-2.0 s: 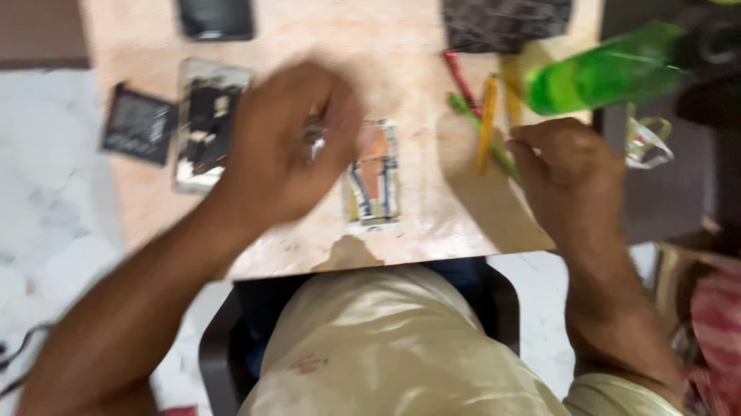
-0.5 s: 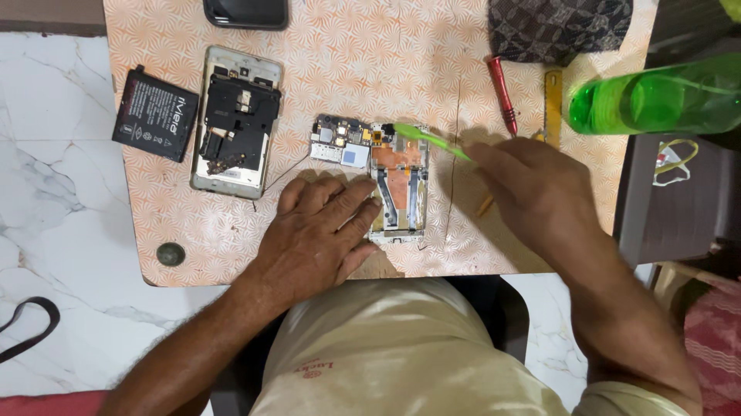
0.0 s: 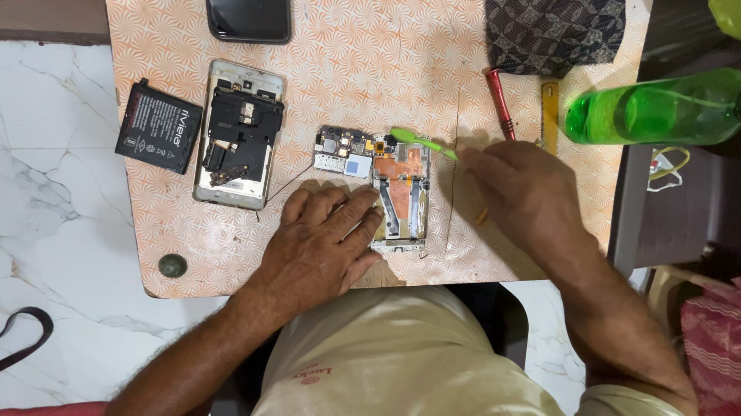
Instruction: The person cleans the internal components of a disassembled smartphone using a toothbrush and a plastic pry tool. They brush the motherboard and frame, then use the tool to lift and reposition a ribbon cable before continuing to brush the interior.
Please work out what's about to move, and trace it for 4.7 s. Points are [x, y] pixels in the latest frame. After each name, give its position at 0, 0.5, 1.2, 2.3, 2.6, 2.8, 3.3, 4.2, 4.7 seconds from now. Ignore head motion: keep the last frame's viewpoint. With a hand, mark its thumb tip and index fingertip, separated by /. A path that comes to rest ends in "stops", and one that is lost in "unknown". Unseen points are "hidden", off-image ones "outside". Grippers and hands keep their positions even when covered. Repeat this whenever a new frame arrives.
green toothbrush: [456, 155] [461, 153] [463, 148] [442, 168] [446, 167] [443, 167] [446, 171] [425, 163] [422, 159]
left hand: [373, 264]/[376, 213] [374, 262]/[378, 213] [378, 262]/[379, 212] [378, 262]/[380, 213] [379, 264]/[380, 214] [379, 264]/[380, 214] [378, 264]/[380, 215] [376, 261]/[366, 206] [378, 256]/[342, 182]
right hand: [482, 173]/[467, 152] [481, 169]/[472, 154] [484, 164]/[478, 149] [469, 185]/[452, 165] [465, 184]/[453, 164] [459, 183]/[450, 164] [467, 188]/[459, 166] [456, 181]/[446, 159] [460, 188]/[446, 158]

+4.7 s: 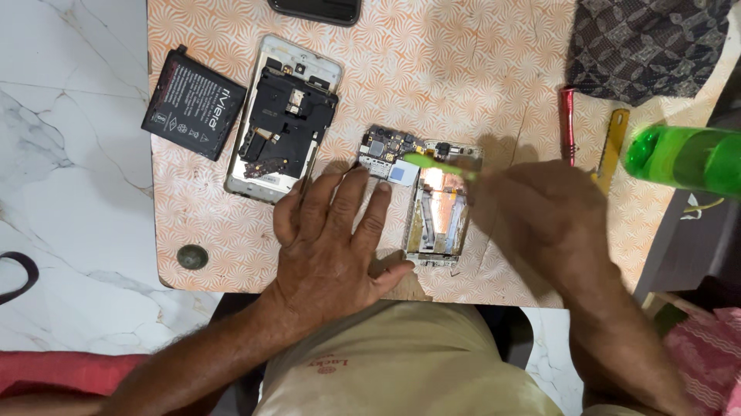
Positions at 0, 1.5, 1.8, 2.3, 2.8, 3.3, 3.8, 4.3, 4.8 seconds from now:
green toothbrush: [468, 174] [481, 165] [480, 168] [504, 151] [503, 162] [465, 174] [482, 169] [469, 170] [462, 167]
right hand: [500, 210]/[496, 180] [506, 194]/[496, 172] [512, 186]/[499, 168] [527, 168]/[523, 154] [528, 181]/[522, 166] [490, 196]/[489, 174] [512, 181]/[501, 170] [501, 194]/[494, 171] [485, 194]/[486, 170]

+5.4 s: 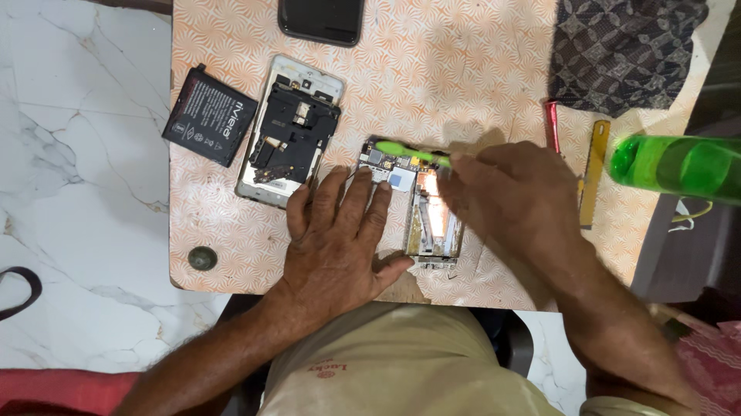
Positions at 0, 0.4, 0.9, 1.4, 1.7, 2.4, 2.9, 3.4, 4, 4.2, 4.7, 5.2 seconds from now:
green toothbrush: [442, 159] [422, 166] [425, 169] [447, 180] [460, 174] [465, 176] [540, 168] [541, 181] stops
left hand: [408, 264]/[382, 189] [407, 265]/[381, 189] [406, 266]/[381, 190] [408, 264]/[382, 189] [408, 265]/[382, 188] [409, 263]/[384, 187] [409, 263]/[385, 188] [391, 236]/[389, 181] [378, 185]/[405, 136] [387, 187]/[413, 139] [385, 206]/[419, 146] [377, 207]/[425, 150]
right hand: [439, 181]/[453, 163] [429, 184]/[434, 163] [431, 187]/[438, 167] [457, 197]/[464, 180] [461, 196]/[471, 183] [485, 199]/[483, 182] [557, 192]/[563, 173] [503, 214]/[513, 188] [460, 267]/[497, 187] [456, 271]/[486, 190] [446, 282]/[481, 186] [444, 282]/[475, 187]

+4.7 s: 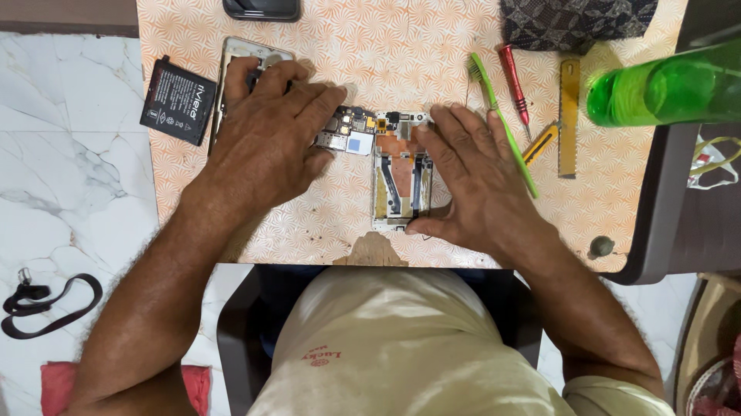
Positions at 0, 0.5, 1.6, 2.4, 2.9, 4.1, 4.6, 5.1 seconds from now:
left hand: [330, 160]/[342, 90] [323, 162]/[346, 93] [338, 149]/[357, 80] [329, 155]/[340, 111] [328, 160]/[338, 113] [328, 159]/[336, 115] [323, 159]/[334, 116] [330, 164]/[337, 124]
right hand: [410, 237]/[420, 126] [409, 238]/[418, 130] [410, 236]/[412, 137] [411, 234]/[416, 141] [413, 235]/[415, 145] [411, 239]/[408, 147] [412, 238]/[411, 146] [556, 140]/[573, 116]

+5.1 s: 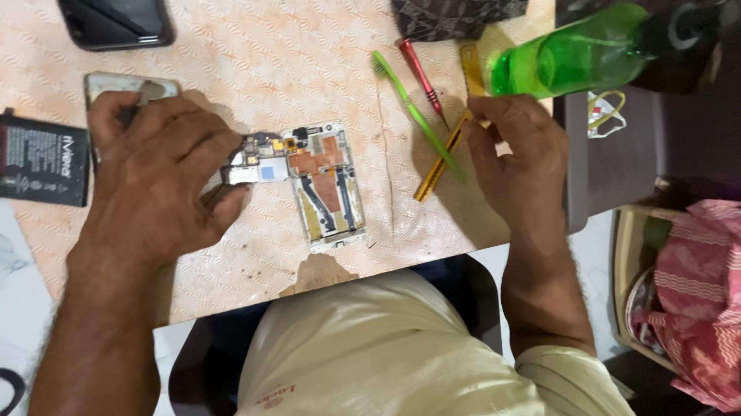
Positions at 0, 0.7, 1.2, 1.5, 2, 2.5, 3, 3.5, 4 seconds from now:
yellow utility knife: [442, 158] [455, 109] [422, 139] [362, 177] [348, 174] [355, 143] [341, 177] [342, 214] [391, 176]
left hand: [242, 192]/[237, 148] [259, 190]/[248, 145] [263, 190]/[249, 144] [261, 191]/[248, 147] [263, 192]/[249, 150] [265, 197]/[249, 152] [262, 194]/[254, 157] [257, 195]/[249, 151] [251, 187]/[246, 146]
right hand: [462, 124]/[470, 98] [451, 124]/[474, 90] [408, 144]/[404, 126] [348, 185]/[328, 139] [332, 176]/[311, 134] [350, 171]/[331, 128] [353, 193]/[328, 166] [339, 236]/[315, 185] [359, 186]/[352, 162]

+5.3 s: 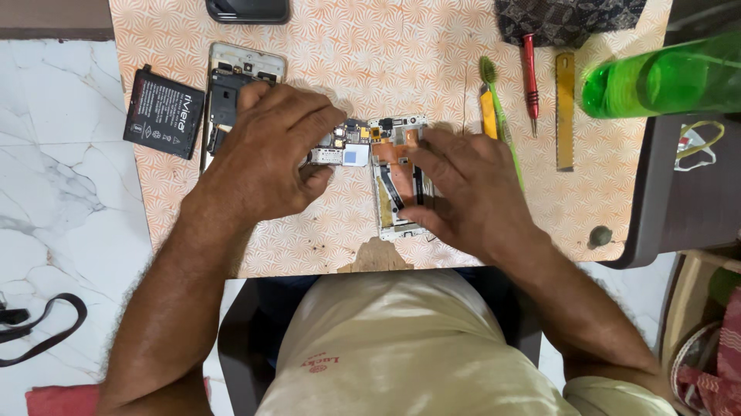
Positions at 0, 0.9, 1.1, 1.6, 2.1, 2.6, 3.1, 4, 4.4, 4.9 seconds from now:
phone motherboard: [342, 142] [345, 142] [350, 142] [369, 143] [408, 137] [427, 138] [411, 138] [400, 136] [395, 137] [392, 138]
left hand: [330, 170]/[343, 116] [325, 165]/[353, 112] [331, 171]/[355, 109] [357, 169]/[377, 111] [410, 161]/[422, 84] [408, 162]/[442, 84] [408, 175]/[426, 101] [360, 165]/[383, 120] [372, 168]/[394, 112] [386, 169]/[412, 92]
right hand: [408, 216]/[414, 152] [395, 206]/[420, 141] [397, 204]/[420, 139] [397, 203]/[422, 141] [401, 199]/[437, 125] [448, 173]/[448, 127] [443, 164]/[431, 136] [425, 166]/[422, 143] [426, 166]/[419, 142] [434, 168]/[420, 142]

